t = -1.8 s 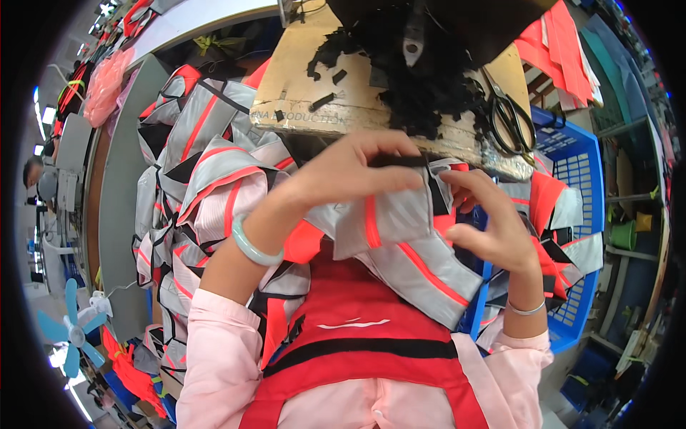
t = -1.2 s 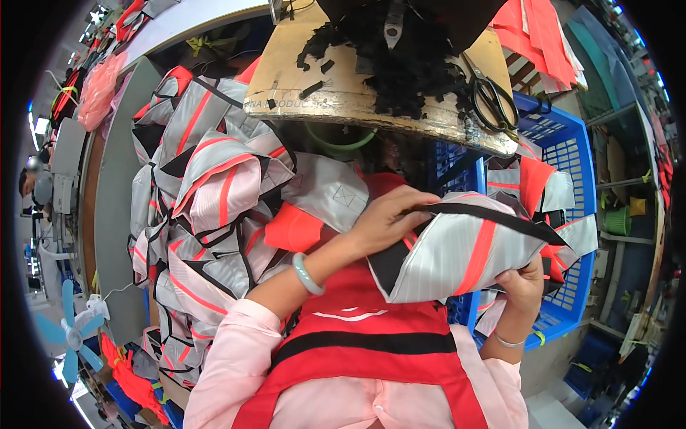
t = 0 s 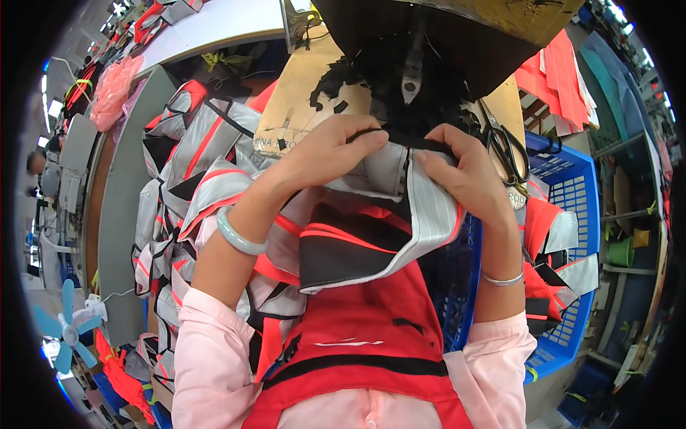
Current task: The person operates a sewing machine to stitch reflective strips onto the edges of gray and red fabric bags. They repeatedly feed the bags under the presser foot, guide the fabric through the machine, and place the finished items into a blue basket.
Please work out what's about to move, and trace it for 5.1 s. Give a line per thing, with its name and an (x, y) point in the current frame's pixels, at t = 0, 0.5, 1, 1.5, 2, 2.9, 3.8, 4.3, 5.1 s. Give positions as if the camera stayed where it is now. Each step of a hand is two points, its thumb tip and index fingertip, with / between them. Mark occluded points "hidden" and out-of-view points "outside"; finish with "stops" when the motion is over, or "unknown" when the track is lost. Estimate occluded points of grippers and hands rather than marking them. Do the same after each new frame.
gray, red and black fabric piece: (434, 214) (435, 185) (437, 180) (444, 181) (468, 267) (452, 281) (439, 221) (435, 220) (429, 296)
gray, red and black fabric piece: (354, 225) (357, 197) (357, 196) (358, 193) (340, 265) (348, 250) (337, 198) (340, 197) (315, 265)
left hand: (384, 140)/(376, 147) (386, 111)/(379, 125) (386, 102)/(379, 108) (372, 97)/(370, 102) (442, 227)/(436, 221) (377, 204)/(377, 192) (379, 118)/(368, 121) (376, 103)/(369, 103) (419, 249)/(422, 228)
right hand: (424, 159)/(428, 152) (418, 129)/(419, 125) (421, 118)/(421, 117) (434, 117)/(434, 116) (397, 287)/(392, 264) (447, 206)/(445, 200) (422, 123)/(425, 123) (425, 110)/(427, 109) (472, 309)/(470, 296)

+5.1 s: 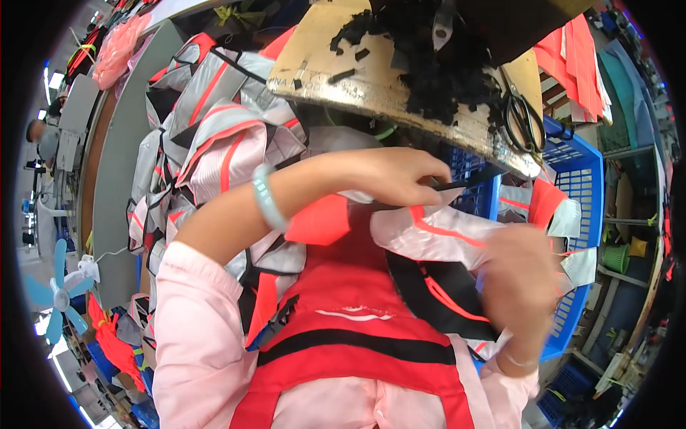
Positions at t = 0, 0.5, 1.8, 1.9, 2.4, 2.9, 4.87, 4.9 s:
gray, red and black fabric piece: (445, 252) (488, 251) (468, 232) (459, 225) (441, 244) (462, 211) (541, 279) (541, 279)
gray, red and black fabric piece: (322, 214) (341, 208) (312, 181) (311, 187) (317, 181) (370, 165) (398, 170) (396, 167)
left hand: (438, 202)/(440, 184) (400, 190)/(408, 185) (335, 264)/(330, 251) (340, 272)/(335, 258) (365, 254)/(381, 242) (400, 116)/(395, 112) (380, 202)/(390, 190) (390, 189)/(401, 181)
right hand: (489, 272)/(489, 256) (400, 230)/(406, 227) (351, 261)/(356, 251) (337, 233)/(331, 209) (428, 255)/(417, 227) (464, 136)/(460, 132) (584, 201)/(594, 177) (556, 183)/(565, 153)

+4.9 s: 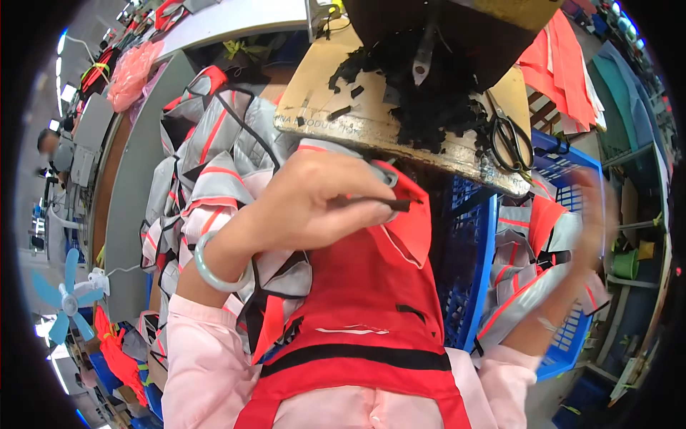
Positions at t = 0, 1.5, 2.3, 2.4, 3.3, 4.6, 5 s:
gray, red and black fabric piece: (381, 193) (373, 162) (371, 152) (370, 152) (337, 248) (401, 307) (455, 302)
gray, red and black fabric piece: hidden hidden hidden hidden (264, 256) (258, 289) (315, 257)
left hand: (376, 213)/(385, 206) (406, 100)/(403, 97) (408, 88)/(407, 84) (407, 88)/(406, 86) (282, 182)/(290, 150) (264, 278)/(286, 267) (351, 317)/(336, 311)
right hand: (545, 198)/(553, 168) (431, 98)/(426, 104) (439, 90)/(433, 92) (450, 90)/(444, 92) (346, 284)/(338, 266) (454, 325)/(457, 298) (499, 312)/(504, 285)

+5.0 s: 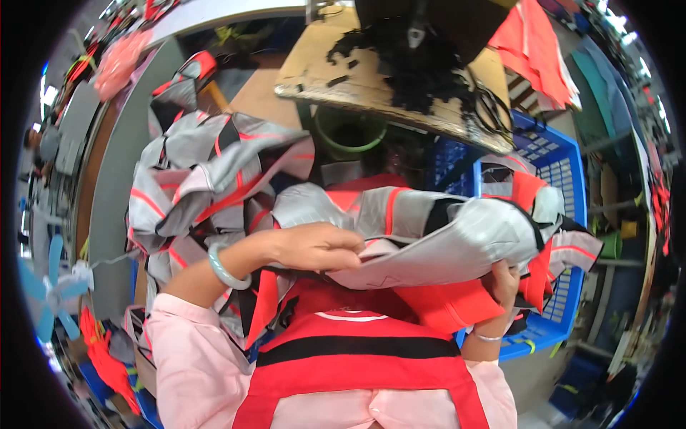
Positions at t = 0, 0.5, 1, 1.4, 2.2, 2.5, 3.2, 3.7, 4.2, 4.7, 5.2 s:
gray, red and black fabric piece: (456, 247) (456, 246) (428, 292) (439, 239) (425, 130) (419, 125) (422, 127) (456, 208) (460, 290) (475, 211) (445, 187)
gray, red and black fabric piece: (316, 214) (341, 222) (351, 264) (368, 224) (360, 119) (361, 108) (365, 104) (397, 181) (345, 193) (410, 218) (375, 190)
left hand: (361, 265)/(342, 267) (388, 275)/(417, 254) (424, 254)/(434, 229) (403, 209)/(406, 200) (394, 75)/(392, 73) (397, 64)/(394, 64) (397, 59)/(395, 58) (429, 152)/(435, 145) (452, 247)/(483, 238) (412, 162)/(429, 147) (396, 134)/(393, 140)
right hand: (495, 258)/(494, 237) (492, 245)/(498, 218) (429, 267)/(436, 253) (440, 206)/(435, 188) (423, 82)/(421, 83) (422, 72)/(419, 74) (426, 67)/(425, 67) (469, 192)/(470, 161) (506, 299)/(506, 264) (481, 162)/(495, 127) (427, 142)/(427, 135)

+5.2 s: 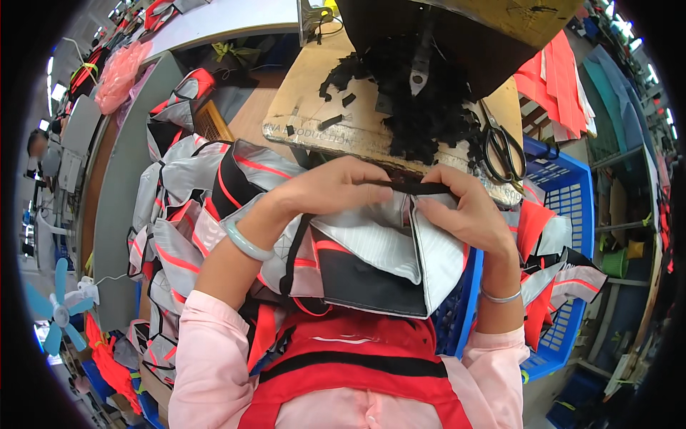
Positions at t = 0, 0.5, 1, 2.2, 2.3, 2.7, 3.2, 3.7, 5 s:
gray, red and black fabric piece: (439, 257) (435, 187) (439, 169) (427, 294) (432, 309) (431, 294) (438, 208) (440, 186) (428, 283)
gray, red and black fabric piece: (364, 257) (353, 190) (357, 172) (372, 255) (369, 257) (354, 276) (347, 164) (350, 142) (331, 281)
left hand: (389, 197)/(387, 197) (393, 124)/(392, 127) (398, 107)/(396, 106) (389, 279)/(388, 257) (386, 286)/(387, 269) (383, 258)/(376, 237) (381, 146)/(374, 130) (385, 124)/(378, 116) (289, 229)/(294, 220)
right hand: (423, 207)/(425, 194) (424, 134)/(422, 131) (425, 115)/(423, 115) (429, 266)/(436, 259) (428, 278)/(434, 269) (433, 240)/(429, 237) (428, 133)/(426, 140) (427, 109)/(424, 121) (581, 337)/(582, 327)

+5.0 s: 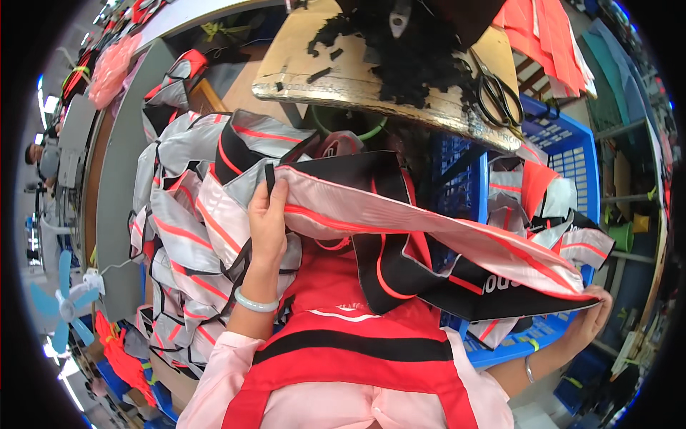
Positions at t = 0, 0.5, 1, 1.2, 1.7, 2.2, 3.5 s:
black-handled scissors: (496, 97) (492, 91) (490, 165) (437, 193) (426, 201) (498, 106) (502, 88)
gray, red and black fabric piece: (429, 231) (433, 216) (417, 208) (409, 213) (399, 226) (408, 184) (454, 181)
left hand: (282, 182)/(287, 174) (394, 157)/(395, 138) (389, 144)/(394, 134) (395, 148)/(399, 140) (403, 163)/(407, 158) (373, 98)/(375, 92) (424, 142)/(426, 133)
right hand: (594, 300)/(594, 289) (511, 114)/(519, 100) (481, 179)/(488, 157) (427, 238)/(454, 189) (418, 238)/(445, 198) (497, 118)/(514, 112) (361, 169)/(366, 150)

